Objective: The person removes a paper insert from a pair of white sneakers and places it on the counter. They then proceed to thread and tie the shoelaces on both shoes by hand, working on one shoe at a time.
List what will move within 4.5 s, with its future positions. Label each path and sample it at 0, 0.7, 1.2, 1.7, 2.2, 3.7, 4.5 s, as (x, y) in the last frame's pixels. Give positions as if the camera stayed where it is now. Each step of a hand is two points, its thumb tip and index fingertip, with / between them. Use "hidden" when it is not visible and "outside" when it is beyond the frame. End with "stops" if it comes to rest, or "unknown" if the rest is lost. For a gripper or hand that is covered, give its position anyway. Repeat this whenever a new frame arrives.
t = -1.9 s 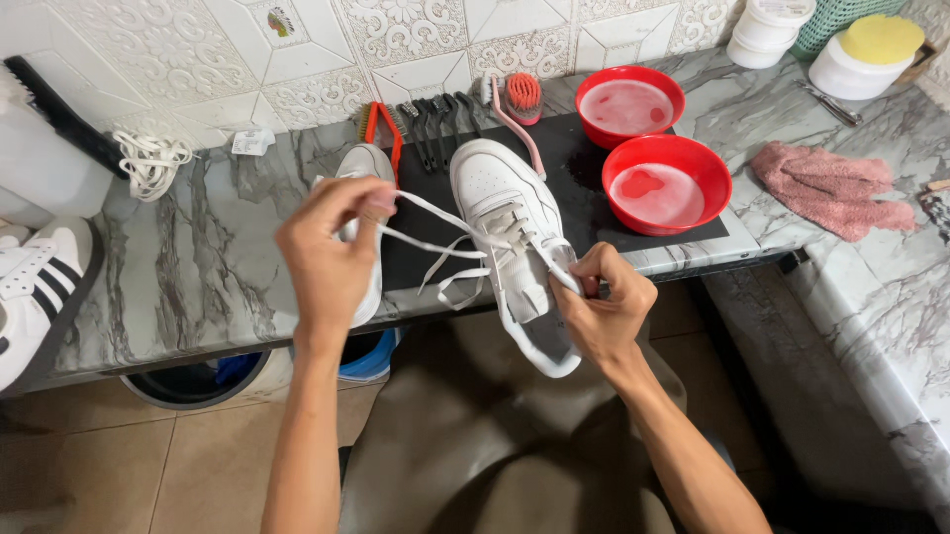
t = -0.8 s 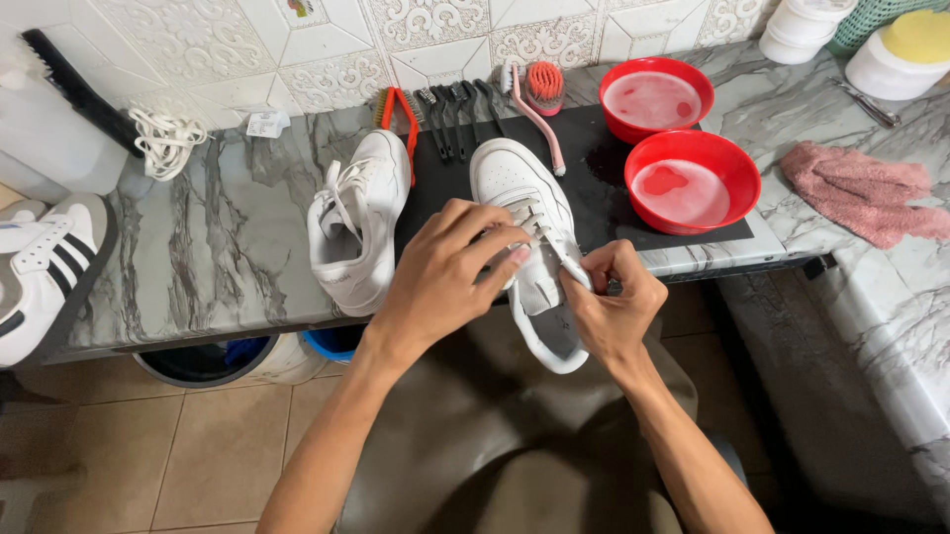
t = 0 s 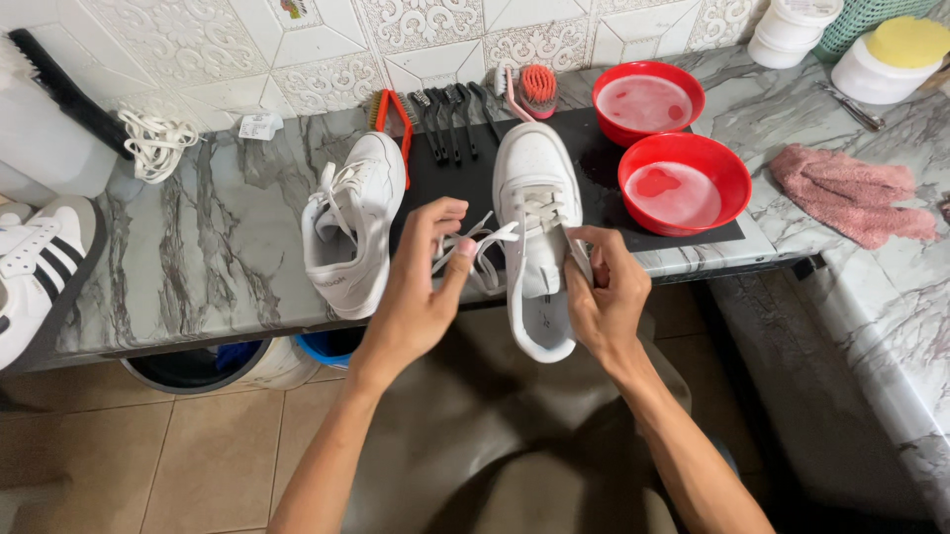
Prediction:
white sneaker: (539, 237) (532, 241) (539, 249) (553, 260) (538, 233) (502, 244) (496, 241)
white shoelace: (508, 230) (510, 216) (511, 238) (521, 256) (522, 250) (514, 238) (551, 237)
left hand: (476, 245)/(472, 214) (501, 265)/(504, 194) (514, 267)/(504, 225) (518, 254)/(501, 253) (490, 225)/(482, 226) (472, 272)/(485, 260) (443, 293)/(455, 266)
right hand: (581, 257)/(572, 231) (552, 251)/(517, 214) (527, 266)/(542, 264) (551, 336)/(570, 341) (535, 482)/(531, 401) (523, 288)/(512, 214) (878, 306)/(865, 318)

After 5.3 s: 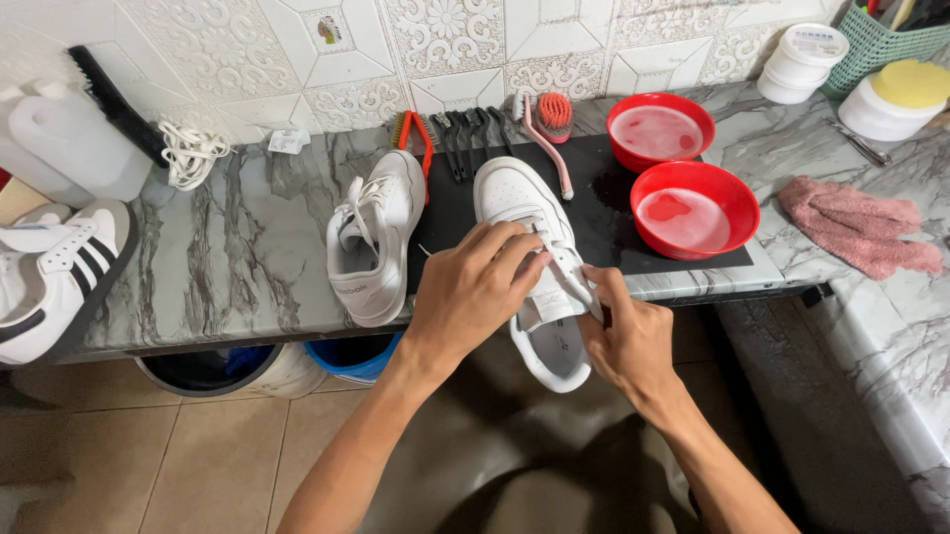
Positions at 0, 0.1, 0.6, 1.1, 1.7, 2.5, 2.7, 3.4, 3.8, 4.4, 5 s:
white sneaker: (540, 267) (543, 263) (541, 262) (547, 269) (555, 261) (553, 257) (560, 238) (542, 246) (543, 278) (549, 264) (548, 266)
white shoelace: (534, 234) (535, 232) (519, 257) (537, 243) (542, 236) (542, 237) (515, 238) (513, 234) (541, 253) (546, 277) (564, 290)
left hand: (544, 254)/(540, 243) (548, 251)/(539, 241) (477, 248)/(478, 288) (530, 247)/(523, 251) (542, 252)/(530, 251) (535, 269)/(535, 281) (484, 244)/(479, 222) (517, 252)/(501, 186) (521, 262)/(509, 259) (506, 238)/(509, 224) (507, 232)/(507, 219)
right hand: (585, 307)/(586, 272) (594, 303)/(593, 273) (591, 286)/(605, 276) (606, 291)/(606, 280) (623, 293)/(614, 273) (618, 279)/(610, 264) (614, 274)/(613, 256) (530, 323)/(534, 255) (559, 306)/(556, 302) (663, 513)/(622, 430) (684, 533)/(710, 491)

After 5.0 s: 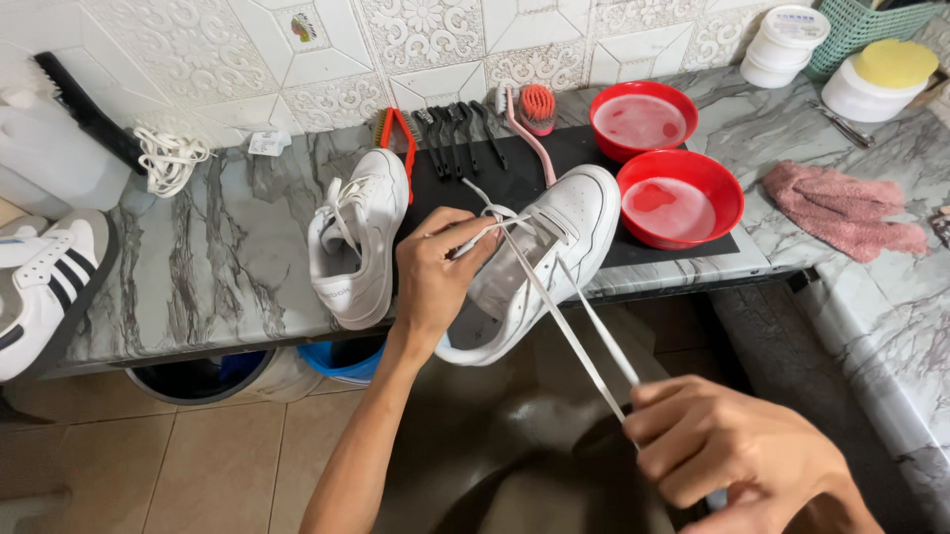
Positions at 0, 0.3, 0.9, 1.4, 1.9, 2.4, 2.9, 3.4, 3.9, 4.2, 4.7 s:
white sneaker: (534, 264) (529, 265) (525, 262) (536, 252) (536, 255) (546, 275) (551, 280) (549, 282) (559, 281) (560, 286) (569, 281)
white shoelace: (546, 289) (549, 292) (516, 223) (526, 219) (534, 218) (515, 255) (520, 260) (524, 295) (534, 267) (520, 258) (551, 248)
left hand: (491, 231)/(491, 218) (488, 231)/(489, 218) (500, 239)/(499, 226) (498, 244)/(512, 232) (528, 234)/(521, 219) (493, 249)/(487, 273) (483, 269)/(472, 301) (537, 249)/(525, 253) (544, 253)/(536, 237) (487, 219)/(485, 226) (546, 256)/(543, 232)
right hand: (668, 532)/(696, 487) (703, 496)/(723, 470) (535, 253)/(537, 262) (564, 321)/(593, 273) (581, 297)/(580, 274) (598, 308)/(602, 267) (611, 297)/(611, 280) (608, 313)/(601, 284) (624, 318)/(615, 289) (624, 308)/(618, 285) (625, 310)/(627, 295)

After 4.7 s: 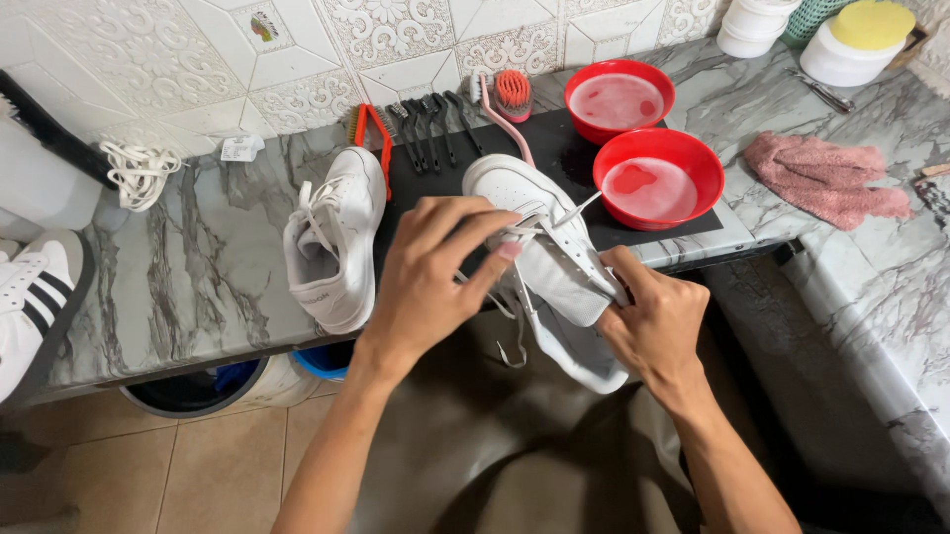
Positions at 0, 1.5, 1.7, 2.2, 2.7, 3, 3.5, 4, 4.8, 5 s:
white sneaker: (548, 268) (502, 235) (493, 235) (509, 223) (506, 235) (507, 255) (490, 228) (465, 215) (519, 230) (524, 239)
white shoelace: (522, 237) (471, 225) (469, 220) (489, 200) (484, 239) (492, 263) (495, 285) (494, 286) (518, 215) (514, 219)
left hand: (518, 246)/(513, 222) (528, 280)/(446, 182) (473, 239)/(439, 176) (482, 234)/(475, 164) (461, 219)/(446, 220) (464, 212)/(465, 208) (449, 187)/(453, 182) (421, 183)/(422, 171) (487, 239)/(496, 194) (482, 221)/(492, 200)
right hand: (606, 294)/(607, 278) (538, 300)/(554, 278) (508, 324)/(539, 279) (492, 270)/(499, 219) (512, 359)/(535, 334) (510, 433)/(528, 384) (541, 517)/(566, 469) (563, 505)/(598, 467) (562, 293)/(579, 269) (586, 281)/(588, 264)

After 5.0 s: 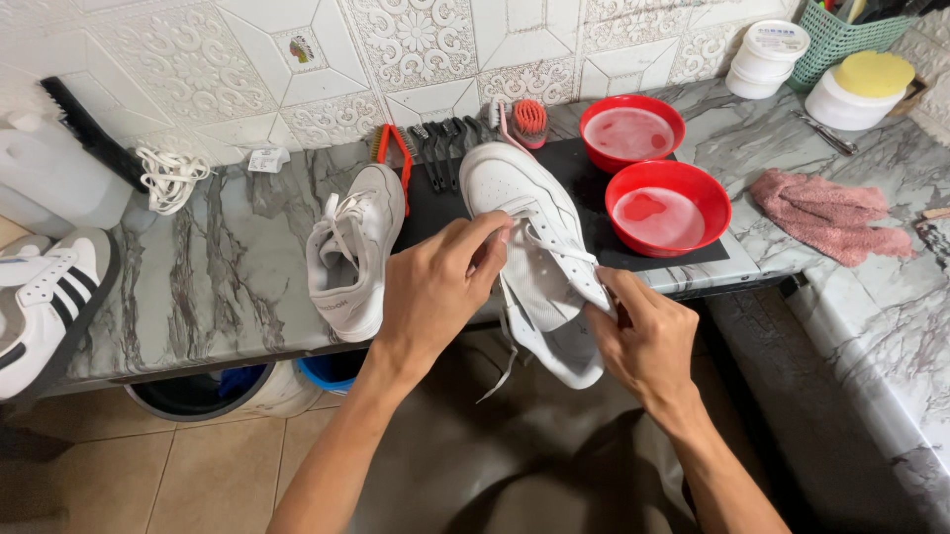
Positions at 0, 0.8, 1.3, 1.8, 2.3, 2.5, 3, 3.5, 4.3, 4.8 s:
white sneaker: (537, 258) (596, 343) (597, 339) (572, 336) (593, 333) (598, 316) (612, 328) (583, 304) (567, 278) (540, 283)
white shoelace: (531, 237) (431, 196) (477, 278) (493, 280) (481, 298) (532, 303) (368, 188) (509, 270) (257, 137) (231, 124)
left hand: (502, 238)/(512, 218) (285, 84)/(294, 82) (490, 211)/(502, 185) (474, 196)/(493, 210) (491, 228)/(496, 230) (544, 297)/(529, 281) (321, 137)/(330, 166) (519, 247)/(501, 239) (224, 57)/(243, 53) (203, 109)/(208, 97)
right hand: (596, 302)/(598, 284) (662, 370)/(657, 348) (661, 370)/(651, 348) (629, 357)/(628, 354) (655, 354)/(644, 346) (658, 344)/(649, 339) (677, 351)/(669, 350) (639, 337)/(639, 337) (633, 319)/(638, 320) (603, 319)/(605, 321)

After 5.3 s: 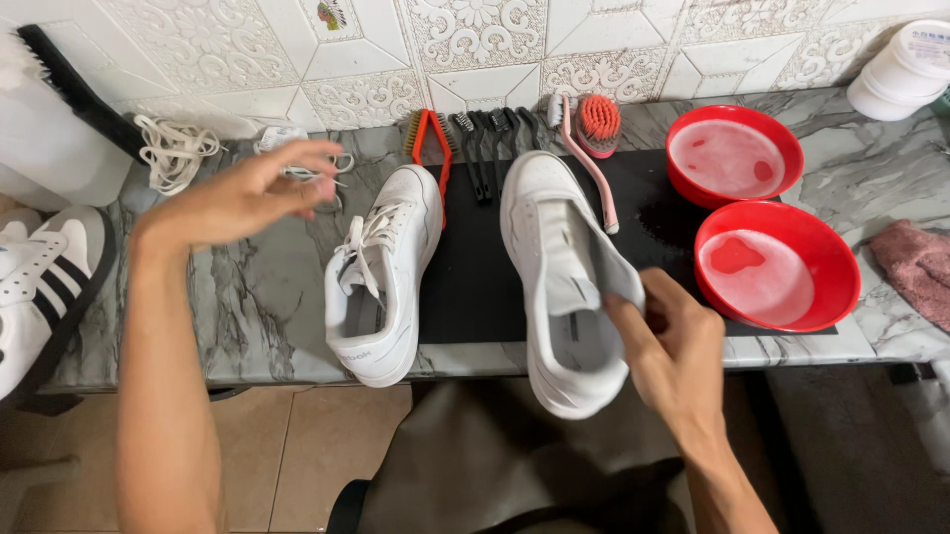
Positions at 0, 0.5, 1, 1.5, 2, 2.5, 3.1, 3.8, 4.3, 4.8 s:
white sneaker: (564, 279) (507, 242) (558, 330) stops
white sneaker: (383, 274) (382, 273) (428, 282) (607, 280) (646, 229) (642, 254) (661, 265) (648, 273) (657, 279) (671, 277)
left hand: (327, 193)/(342, 159) (357, 269)/(360, 230) (385, 297)/(418, 276) (575, 287)/(597, 287) (618, 230)/(625, 242) (557, 271)/(574, 297) (598, 307)/(589, 359) (551, 395)/(530, 367) (572, 337)/(592, 307) (570, 319)/(587, 296)
right hand: (609, 298)/(644, 329) (548, 227)/(553, 237) (508, 343)/(515, 274) (662, 370)/(635, 362) (720, 519)/(684, 494) (650, 462)/(691, 425) (660, 378)/(718, 321) (689, 334)/(699, 319) (661, 350)/(687, 329) (638, 338)/(632, 316)

